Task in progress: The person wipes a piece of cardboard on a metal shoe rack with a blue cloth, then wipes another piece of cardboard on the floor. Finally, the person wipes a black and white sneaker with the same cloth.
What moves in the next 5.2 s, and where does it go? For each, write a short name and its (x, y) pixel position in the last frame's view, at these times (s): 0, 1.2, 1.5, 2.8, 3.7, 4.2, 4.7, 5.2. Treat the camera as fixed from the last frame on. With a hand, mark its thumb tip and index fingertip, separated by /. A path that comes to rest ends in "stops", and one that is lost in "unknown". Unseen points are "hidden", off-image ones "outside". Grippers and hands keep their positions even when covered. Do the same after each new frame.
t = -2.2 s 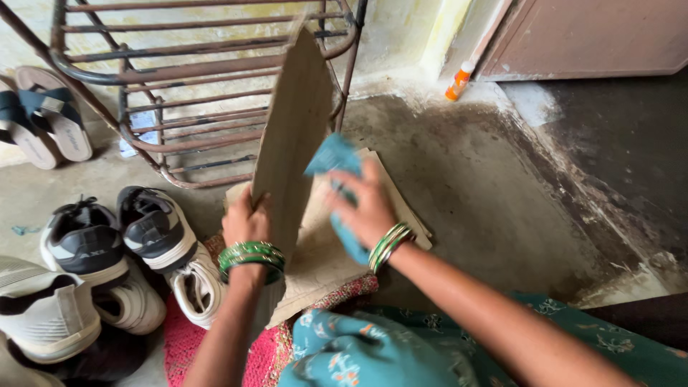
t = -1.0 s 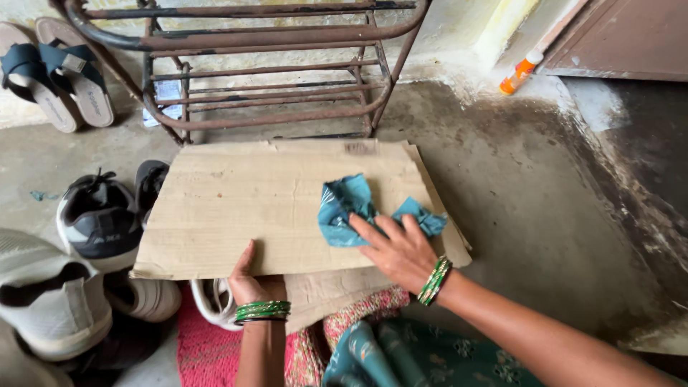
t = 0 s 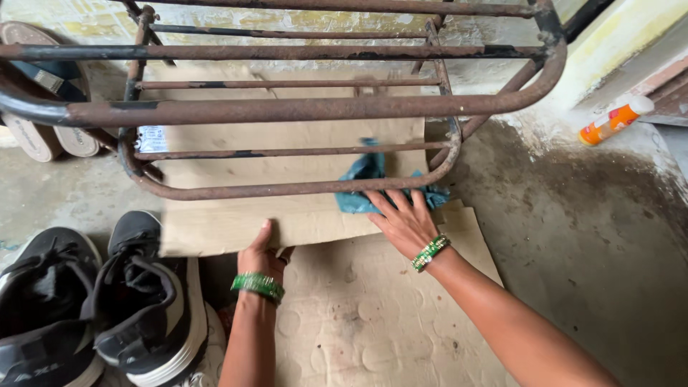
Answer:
blue cloth: (371, 185) (371, 155) (366, 174) (375, 168) (376, 162) (374, 231) (382, 242) (337, 261)
smooth cardboard sheet: (288, 167) (282, 135) (295, 148) (291, 137) (304, 145) (308, 163) stops
stained cardboard sheet with round dents: (382, 312) (382, 312) (382, 312) (382, 312) (382, 312) (382, 312) (382, 312) (396, 304)
left hand: (267, 223)/(272, 222) (248, 198)/(247, 196) (262, 217)/(260, 224) (254, 208)/(244, 207) (263, 209)/(269, 221) (272, 278)/(260, 255) (291, 321)/(273, 291) (285, 292)/(277, 281)
right hand: (379, 219)/(372, 211) (374, 180)/(365, 167) (379, 207)/(365, 194) (374, 194)/(363, 183) (376, 213)/(368, 183) (372, 278)/(366, 257) (369, 290)/(366, 263) (337, 309)/(313, 276)

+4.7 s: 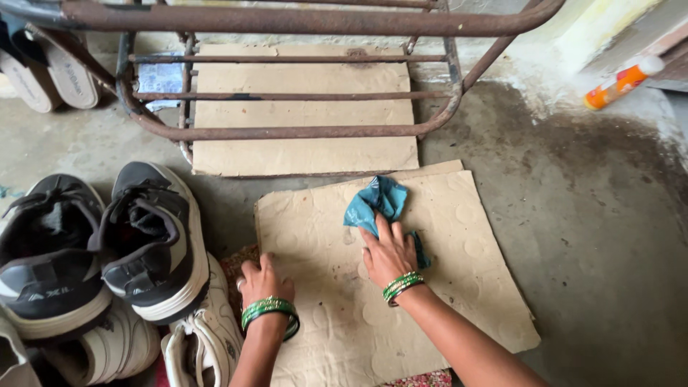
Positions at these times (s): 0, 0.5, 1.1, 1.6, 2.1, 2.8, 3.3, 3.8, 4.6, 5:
blue cloth: (377, 206) (331, 218) (309, 216) (351, 190) (445, 189) (402, 222) (470, 226) (460, 201) (343, 246) (404, 184)
stained cardboard sheet with round dents: (387, 274) (391, 268) (381, 269) (359, 274) (356, 275) (362, 271) (358, 272) (357, 272) (370, 271) (362, 273)
left hand: (288, 283)/(270, 253) (282, 255)/(274, 246) (262, 260)/(261, 243) (244, 256)/(242, 246) (239, 256)/(238, 246) (250, 260)/(246, 249) (245, 260)/(239, 249) (247, 260)/(239, 249) (257, 260)/(250, 249) (245, 262)/(246, 253)
right hand: (364, 253)/(362, 227) (332, 265)/(308, 231) (336, 261)/(322, 238) (345, 238)/(336, 211) (424, 217)/(423, 193) (393, 278)/(391, 241) (452, 266)/(452, 232) (444, 236)/(448, 223) (363, 295)/(349, 278) (390, 219)/(386, 200)

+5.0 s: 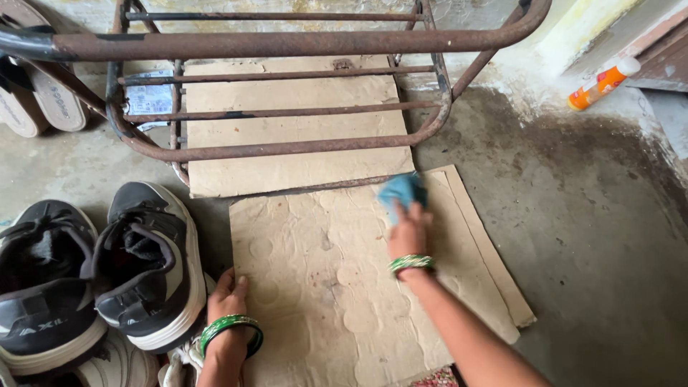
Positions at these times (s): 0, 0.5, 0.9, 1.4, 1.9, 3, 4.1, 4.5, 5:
blue cloth: (402, 195) (269, 315) (312, 299) (418, 249) (472, 208) (540, 210) (277, 274) (344, 204) (304, 256)
stained cardboard sheet with round dents: (363, 285) (365, 276) (365, 282) (357, 283) (355, 283) (333, 222) (355, 288) stops
left hand: (245, 278)/(245, 268) (244, 274)/(252, 269) (248, 273)/(249, 263) (245, 265)/(242, 255) (239, 271)/(237, 261) (178, 268)/(180, 250) (251, 311)/(233, 265) (229, 290)/(224, 272) (239, 298)/(234, 274)
right hand: (389, 230)/(386, 211) (320, 339)/(292, 346) (366, 324)/(345, 333) (441, 265)/(430, 260) (455, 233)/(453, 212) (560, 195)/(542, 186) (302, 309)/(279, 296) (344, 227)/(332, 204) (330, 283)/(314, 271)

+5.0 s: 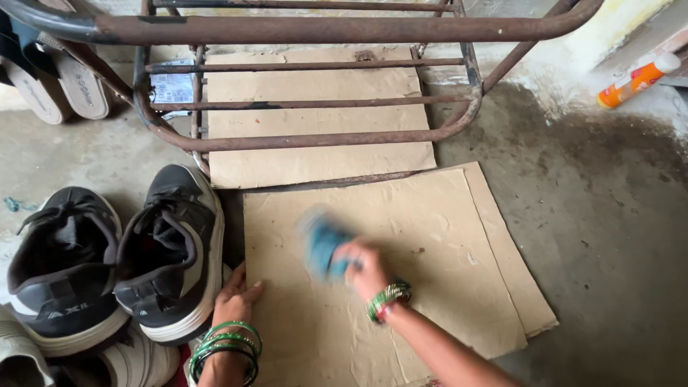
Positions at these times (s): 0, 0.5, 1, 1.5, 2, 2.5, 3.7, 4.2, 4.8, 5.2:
blue cloth: (327, 246) (370, 188) (445, 179) (407, 219) (397, 244) (377, 308) (434, 240) (544, 236) stops
stained cardboard sheet with round dents: (374, 279) (371, 280) (367, 278) (374, 281) (392, 279) (392, 279) (392, 279) (379, 272) (396, 289) (445, 301)
left hand: (262, 286)/(256, 262) (261, 287)/(252, 261) (264, 286)/(248, 259) (269, 288)/(248, 259) (368, 322)/(345, 264) (338, 309)/(345, 258) (380, 345)/(366, 270) (337, 304)/(299, 262) (333, 291)/(308, 256) (326, 311)/(302, 263)
right hand: (352, 274)/(336, 262) (368, 224)/(357, 198) (436, 215)/(430, 196) (412, 259)/(407, 246) (403, 278)/(407, 269) (386, 349)/(378, 330) (440, 280)/(430, 270) (470, 266)/(479, 237) (515, 247)/(526, 238) (626, 239)/(637, 216)

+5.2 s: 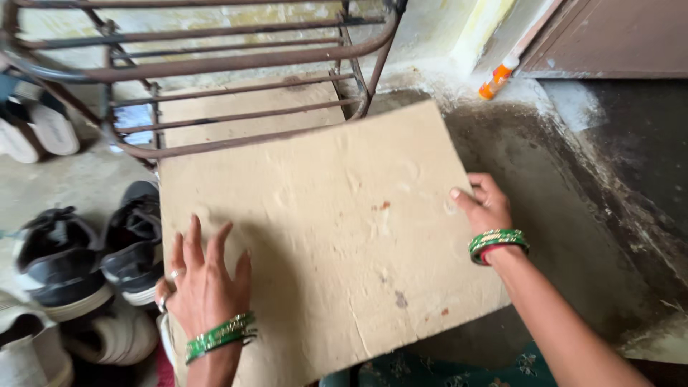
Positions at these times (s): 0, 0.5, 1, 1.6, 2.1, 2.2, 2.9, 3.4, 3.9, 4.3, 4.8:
stained cardboard sheet with round dents: (328, 242) (265, 196) (259, 136) (254, 119) (238, 104) (242, 96) (229, 90) (237, 92) (238, 91) (240, 92) (245, 120)
left hand: (248, 257)/(228, 226) (142, 202)/(143, 175) (164, 139)/(163, 123) (231, 182)/(217, 136) (203, 155)/(236, 124) (200, 153)/(237, 122) (185, 147)/(220, 116) (229, 157)/(226, 120) (235, 156)/(225, 121) (236, 155)/(221, 119) (321, 223)/(316, 190)
right hand: (453, 193)/(462, 178) (404, 134)/(410, 101) (354, 100)/(363, 75) (304, 176)/(262, 154) (303, 134)/(256, 126) (293, 136)/(249, 125) (299, 128)/(260, 115) (289, 146)/(271, 121) (290, 130)/(292, 101) (296, 137)/(296, 108) (339, 218)/(337, 189)

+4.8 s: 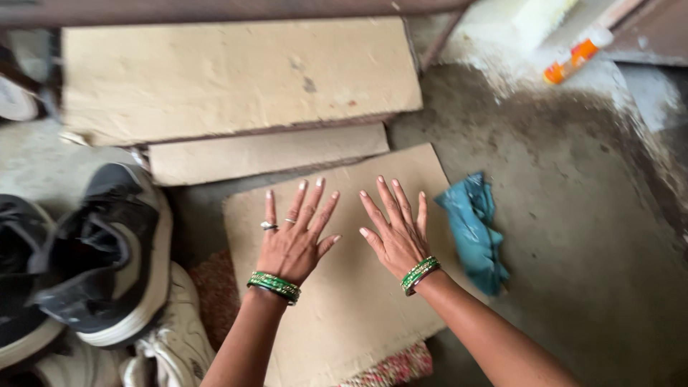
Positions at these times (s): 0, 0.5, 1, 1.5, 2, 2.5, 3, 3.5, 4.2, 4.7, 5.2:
blue cloth: (474, 229) (463, 207) (303, 243) (348, 205) (347, 203) (347, 201) (262, 211) (237, 217) (246, 250) (267, 252) (339, 196)
plain brown cardboard sheet: (344, 274) (344, 274) (344, 274) (344, 274) (344, 274) (338, 265) (334, 261) (332, 258) (328, 256) stops
left hand: (339, 236)/(336, 191) (378, 268)/(375, 227) (255, 276)/(236, 243) (254, 269)/(233, 239) (236, 278)/(230, 253) (224, 272)/(218, 255) (219, 250)/(219, 244) (217, 250)/(210, 237) (218, 255)/(210, 245) (218, 253)/(209, 244) (213, 257)/(210, 243)
right hand: (363, 228)/(363, 190) (453, 238)/(438, 213) (289, 292)/(268, 267) (345, 235)/(334, 208) (344, 233)/(334, 208) (344, 230)/(333, 204) (286, 243)/(276, 224) (264, 249)/(241, 239) (285, 287)/(271, 276) (287, 298)/(275, 282) (341, 229)/(331, 200)

